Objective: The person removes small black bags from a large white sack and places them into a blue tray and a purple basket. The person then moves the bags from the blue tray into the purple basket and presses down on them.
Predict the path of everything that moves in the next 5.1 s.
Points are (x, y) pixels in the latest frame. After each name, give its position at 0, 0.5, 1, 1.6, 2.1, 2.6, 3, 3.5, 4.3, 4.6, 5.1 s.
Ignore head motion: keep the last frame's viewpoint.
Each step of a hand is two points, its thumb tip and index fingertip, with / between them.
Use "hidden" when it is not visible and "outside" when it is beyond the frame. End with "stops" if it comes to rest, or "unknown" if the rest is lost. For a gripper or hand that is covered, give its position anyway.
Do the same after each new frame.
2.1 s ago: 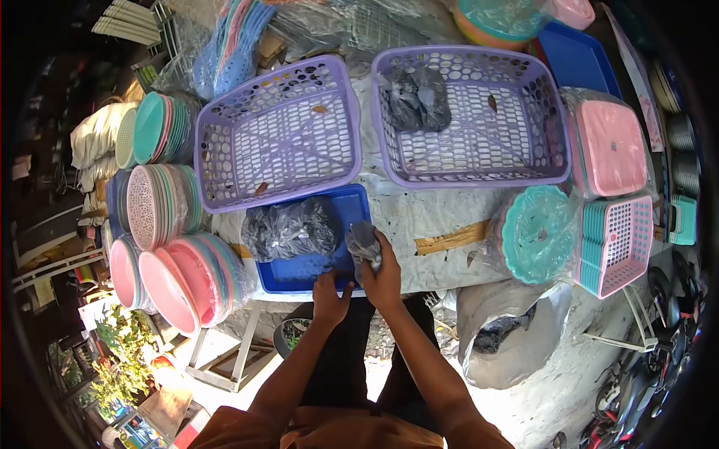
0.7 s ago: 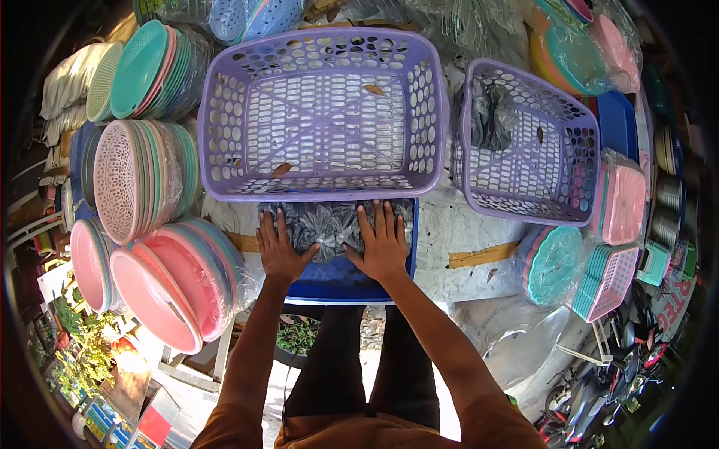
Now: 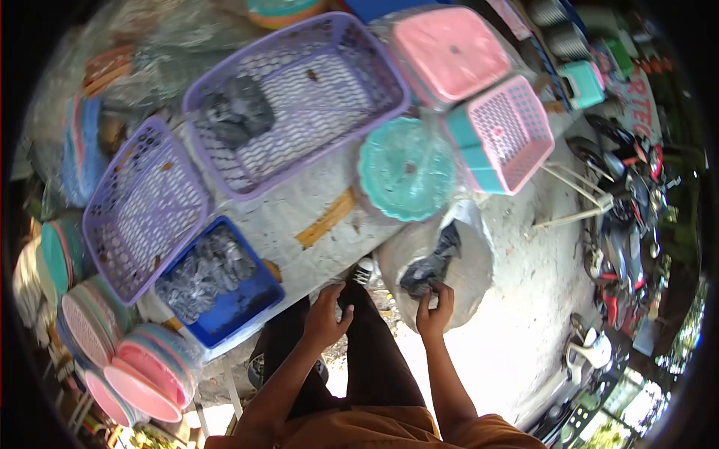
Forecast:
small black bag: hidden hidden hidden (453, 282) (456, 290) (454, 295) (453, 291) (427, 293) (391, 297) (384, 293) (291, 165)
left hand: (351, 309)/(341, 284) (406, 291)/(397, 268) (406, 292)/(399, 269) (441, 264)/(441, 264) (423, 264)/(454, 273) (440, 279)/(440, 273) (451, 289)/(441, 273) (405, 276)/(423, 276) (355, 278)/(382, 269) (349, 274)/(376, 263) (278, 210)/(257, 181)
right hand: (423, 293)/(429, 286) (418, 289)/(440, 277) (437, 299)/(444, 286) (460, 316)/(467, 295) (462, 328)/(509, 307) (457, 304)/(485, 283) (473, 281)/(456, 274) (439, 316)/(458, 284) (411, 315)/(413, 286) (397, 315)/(403, 283) (309, 174)/(295, 133)

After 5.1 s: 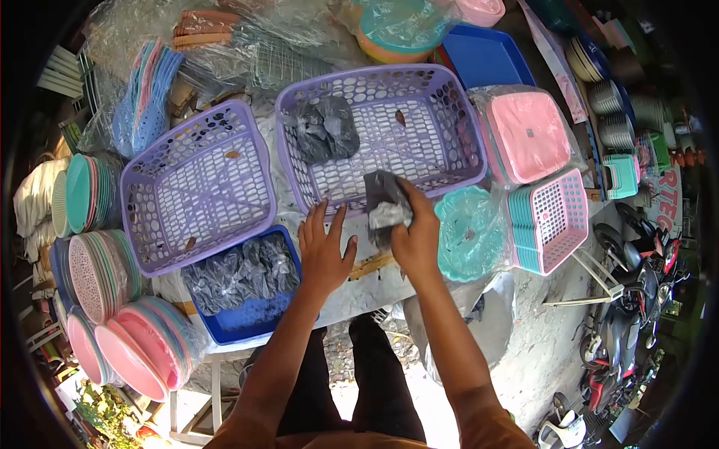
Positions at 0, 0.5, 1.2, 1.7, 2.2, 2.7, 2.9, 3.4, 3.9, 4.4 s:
small black bag: (385, 208) (348, 125) (365, 122) stops
small black bag: hidden hidden hidden hidden hidden (451, 321) (479, 345) (475, 353) (466, 346) (311, 361)
left hand: (353, 242)/(343, 210) (343, 235)/(346, 208) (362, 260)/(360, 241) (433, 342)/(426, 318) (429, 342)/(431, 320) (435, 340)/(436, 320) (464, 342)/(461, 326) (467, 336)/(473, 341) (452, 332)/(462, 333) (291, 349)/(313, 337)
right hand: (403, 222)/(403, 181) (348, 129)/(361, 98) (389, 330)/(393, 321) (447, 323)/(461, 317) (441, 303)/(448, 293) (455, 334)/(464, 326) (472, 365)/(486, 360) (483, 378)/(496, 378) (487, 358)/(487, 338) (316, 374)/(305, 344)

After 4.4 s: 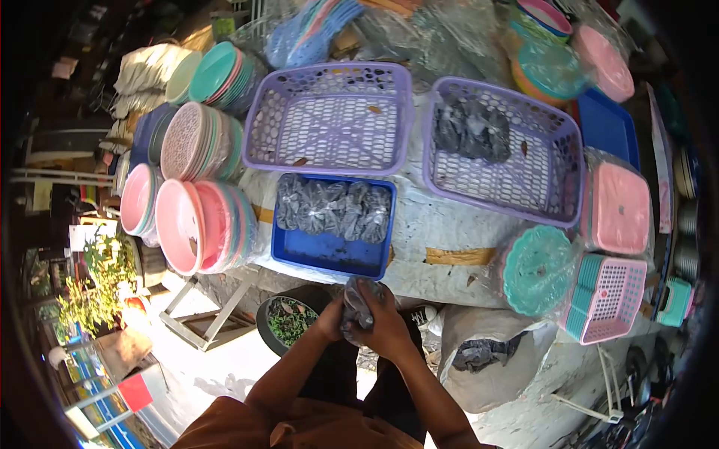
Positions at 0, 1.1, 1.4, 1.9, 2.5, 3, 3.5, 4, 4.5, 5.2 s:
small black bag: (358, 308) (283, 241) (284, 238) stops
small black bag: hidden hidden hidden hidden hidden (486, 343) (524, 382) (506, 380) (507, 381) (485, 346)
left hand: (348, 287)/(370, 290) (278, 258)/(275, 243) (281, 258)/(268, 244) (413, 319)/(411, 302) (467, 345)/(471, 327) (468, 346)/(473, 327) (509, 352)/(514, 350) (489, 337)/(496, 356) (488, 346)/(497, 366) (476, 320)/(476, 318)
right hand: (361, 317)/(369, 284) (288, 250)/(280, 231) (295, 272)/(291, 246) (450, 367)/(458, 360) (492, 327)/(505, 319) (489, 333)/(496, 329) (494, 402)/(505, 402) (485, 400)/(502, 400) (490, 402)/(505, 405) (487, 370)/(508, 344)

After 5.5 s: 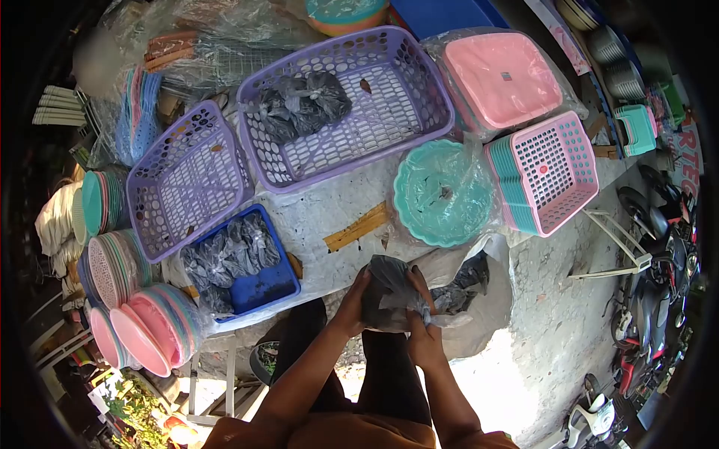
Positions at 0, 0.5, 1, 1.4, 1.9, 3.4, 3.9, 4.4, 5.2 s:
small black bag: (390, 294) (378, 179) (356, 80) (358, 84) (347, 80) (354, 82) stops
small black bag: hidden hidden hidden hidden hidden hidden (481, 295) (478, 295) (409, 308)
left hand: (365, 272)/(383, 267) (317, 215)/(305, 189) (317, 194)/(317, 167) (317, 195)/(319, 169) (315, 195)/(317, 170) (421, 305)/(423, 279) (432, 308)/(440, 287) (443, 290)/(440, 270) (388, 290)/(408, 289)
right hand: (410, 316)/(410, 283) (386, 165)/(379, 146) (338, 78)/(348, 60) (334, 90)/(341, 63) (330, 105)/(347, 70) (460, 286)/(468, 276) (466, 310)/(479, 301) (472, 319)/(490, 310) (409, 326)/(420, 299)

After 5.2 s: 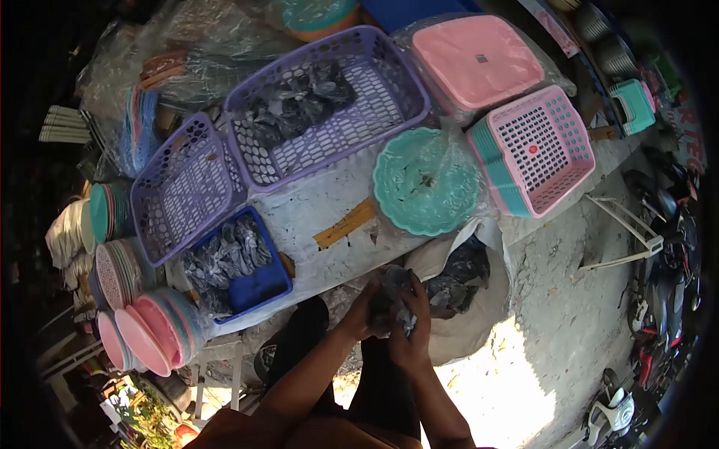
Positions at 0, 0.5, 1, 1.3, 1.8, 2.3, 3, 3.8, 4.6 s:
small black bag: (392, 299) (254, 320) (231, 301) stops
small black bag: hidden hidden hidden hidden hidden hidden hidden (438, 327) (395, 306)
left hand: (369, 281)/(393, 280) (238, 313)/(251, 304) (225, 317)/(227, 311) (229, 324)/(218, 312) (235, 311)/(216, 298) (299, 317)/(288, 291) (409, 306)/(406, 279) (405, 286)/(431, 292) (377, 295)/(374, 273)
right hand: (388, 315)/(398, 287) (250, 337)/(238, 303) (239, 311)/(224, 296) (242, 313)/(223, 299) (229, 317)/(220, 295) (323, 326)/(326, 311) (462, 239)/(468, 232) (431, 362)/(454, 356) (389, 316)/(405, 294)

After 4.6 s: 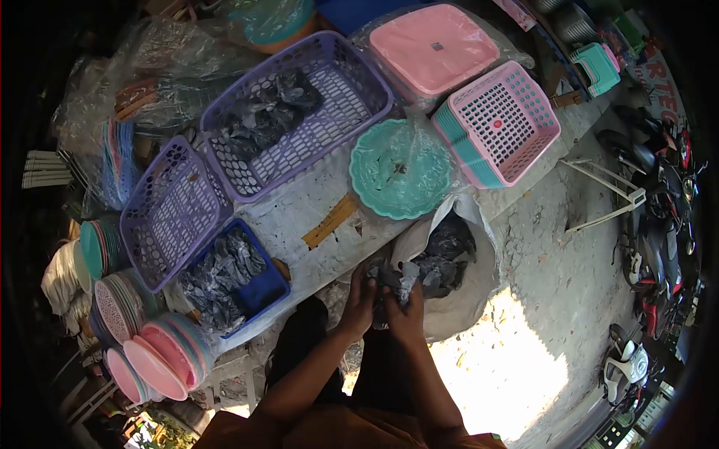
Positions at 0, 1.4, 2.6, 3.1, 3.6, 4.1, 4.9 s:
small black bag: (389, 287) (236, 295) (246, 303) stops
small black bag: hidden hidden hidden hidden (463, 256) (417, 282) (420, 286)
left hand: (370, 279)/(363, 260) (239, 317)/(223, 298) (405, 280)/(406, 263) (412, 268)/(416, 254) (433, 280)/(430, 259) (388, 261)/(418, 264) (398, 301)/(396, 277)
right hand: (384, 298)/(396, 275) (251, 315)/(243, 299) (452, 265)/(458, 255) (447, 254)/(450, 243) (461, 281)/(474, 269) (421, 312)/(434, 277) (432, 278)/(430, 264)

